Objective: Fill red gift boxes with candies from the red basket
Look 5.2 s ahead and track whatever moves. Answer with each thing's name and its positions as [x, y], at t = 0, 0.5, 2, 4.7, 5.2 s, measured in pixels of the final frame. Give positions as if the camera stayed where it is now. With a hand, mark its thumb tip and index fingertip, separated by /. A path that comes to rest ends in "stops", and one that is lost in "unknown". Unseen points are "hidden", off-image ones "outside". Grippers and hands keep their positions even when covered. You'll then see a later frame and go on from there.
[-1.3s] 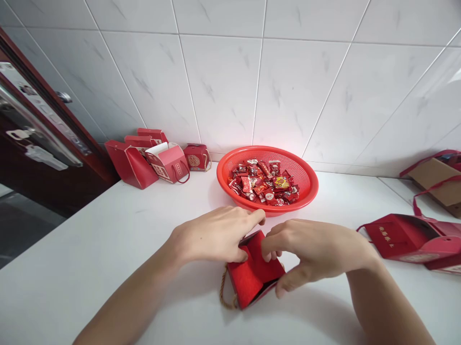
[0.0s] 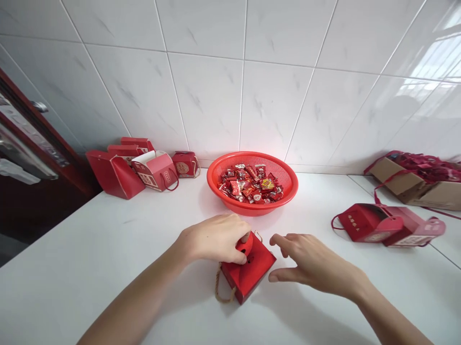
red gift box with rope handle: [247, 267] [244, 261] [353, 225] stops
left hand: [241, 260]/[237, 255] [243, 257]/[240, 249] [238, 215]/[238, 210] unknown
right hand: [266, 274]/[272, 255] [238, 299]/[259, 230] [302, 220]/[300, 213] [276, 256]/[272, 258] [265, 269]/[262, 239]

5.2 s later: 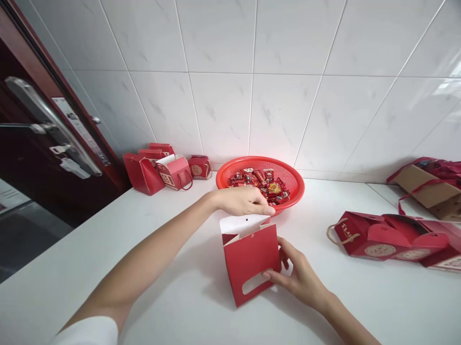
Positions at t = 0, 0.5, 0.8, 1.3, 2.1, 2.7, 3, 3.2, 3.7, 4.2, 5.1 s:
red gift box with oval window: [252, 262] [259, 241] [266, 234] [260, 236] stops
handful of red wrapped candies: hidden hidden hidden hidden hidden [262, 186] [263, 188] [264, 188] [273, 183] stops
left hand: [281, 216]/[249, 213] [287, 206]/[269, 210] [256, 171]/[249, 176] [245, 191]/[251, 194] [257, 204]/[265, 198] [265, 187]/[256, 188] [263, 187]/[264, 183] [262, 187]/[266, 180] [241, 186]/[245, 184] [244, 195]/[242, 192] [256, 179]/[254, 178]
right hand: [263, 267]/[264, 239] [266, 257]/[271, 237] [269, 252]/[276, 226] [301, 207]/[297, 207] [277, 180]/[274, 181] [271, 179]/[272, 182] [264, 191]/[266, 188] [264, 190]/[268, 189] [271, 183]/[279, 183] [271, 180]/[278, 182] [271, 177]/[274, 179]

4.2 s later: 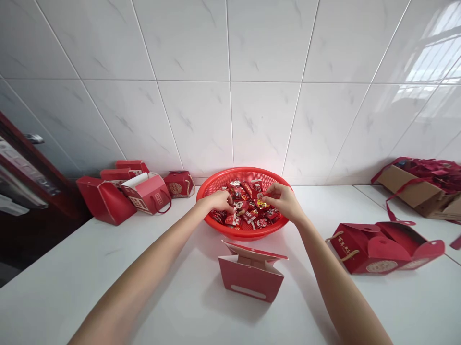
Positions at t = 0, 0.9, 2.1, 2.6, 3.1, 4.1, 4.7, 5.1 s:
handful of red wrapped candies: [262, 198] [263, 197] [260, 203] [261, 214] [263, 218] [261, 223] [261, 221] [268, 209]
left hand: [231, 213]/[229, 210] [243, 195]/[241, 194] [221, 214]/[223, 209] [218, 220]/[221, 218] [221, 214]/[228, 215] [198, 188]/[209, 176] [199, 189]/[209, 179] [204, 196]/[216, 187]
right hand: [259, 197]/[268, 197] [259, 194]/[263, 195] [258, 201]/[260, 200] [261, 219]/[262, 218] [264, 220]/[262, 220] [265, 226]/[262, 226] [261, 220]/[261, 223] [266, 209]/[266, 211]

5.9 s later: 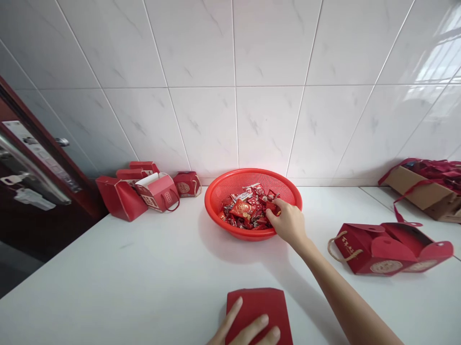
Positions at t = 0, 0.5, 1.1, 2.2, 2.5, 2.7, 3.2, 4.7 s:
handful of red wrapped candies: [272, 207] [272, 207] [271, 207] [271, 207] [271, 208] [270, 208] [269, 204] [259, 196]
red and gold candy packet: [243, 209] [243, 209] [243, 209] [243, 209] [243, 209] [246, 209] [244, 188] hidden
right hand: [271, 209]/[271, 213] [271, 209]/[271, 212] [271, 209]/[271, 212] [270, 210]/[271, 213] [270, 210]/[270, 211] [270, 210]/[269, 211] [267, 201]/[270, 203] [259, 193]/[263, 194]

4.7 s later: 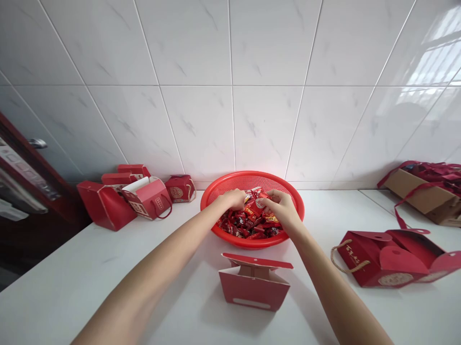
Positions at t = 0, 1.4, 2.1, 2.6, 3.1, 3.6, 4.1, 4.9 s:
handful of red wrapped candies: [258, 202] [263, 197] [263, 197] [263, 197] [264, 197] [263, 197] [262, 193] [265, 193]
left hand: [247, 209]/[245, 204] [253, 198]/[255, 195] [258, 208]/[253, 207] [246, 234]/[250, 220] [250, 200]/[255, 200] [249, 188]/[254, 183] [257, 189]/[260, 188] [224, 215]/[227, 214]
right hand: [258, 199]/[262, 200] [266, 191]/[269, 194] stops

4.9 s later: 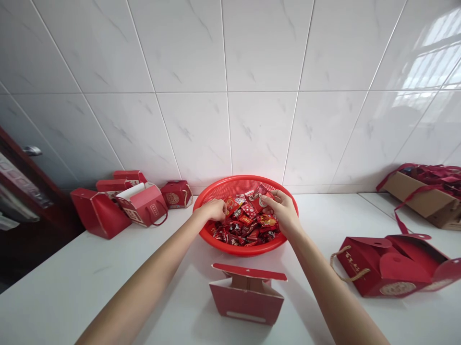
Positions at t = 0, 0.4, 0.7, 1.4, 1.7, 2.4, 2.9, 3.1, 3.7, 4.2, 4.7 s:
dark red and silver wrapped candy: hidden hidden hidden hidden [235, 208] [247, 193] [250, 196] [252, 195] [254, 195] [254, 195] [259, 190]
left hand: [221, 221]/[223, 219] [230, 213]/[233, 211] [237, 202]/[238, 197] [226, 212]/[234, 217] [228, 207]/[236, 210] [245, 193]/[243, 189] [250, 196]/[246, 195] [248, 191]/[244, 191] [244, 197]/[248, 194] [245, 195]/[246, 194] [219, 211]/[221, 211]

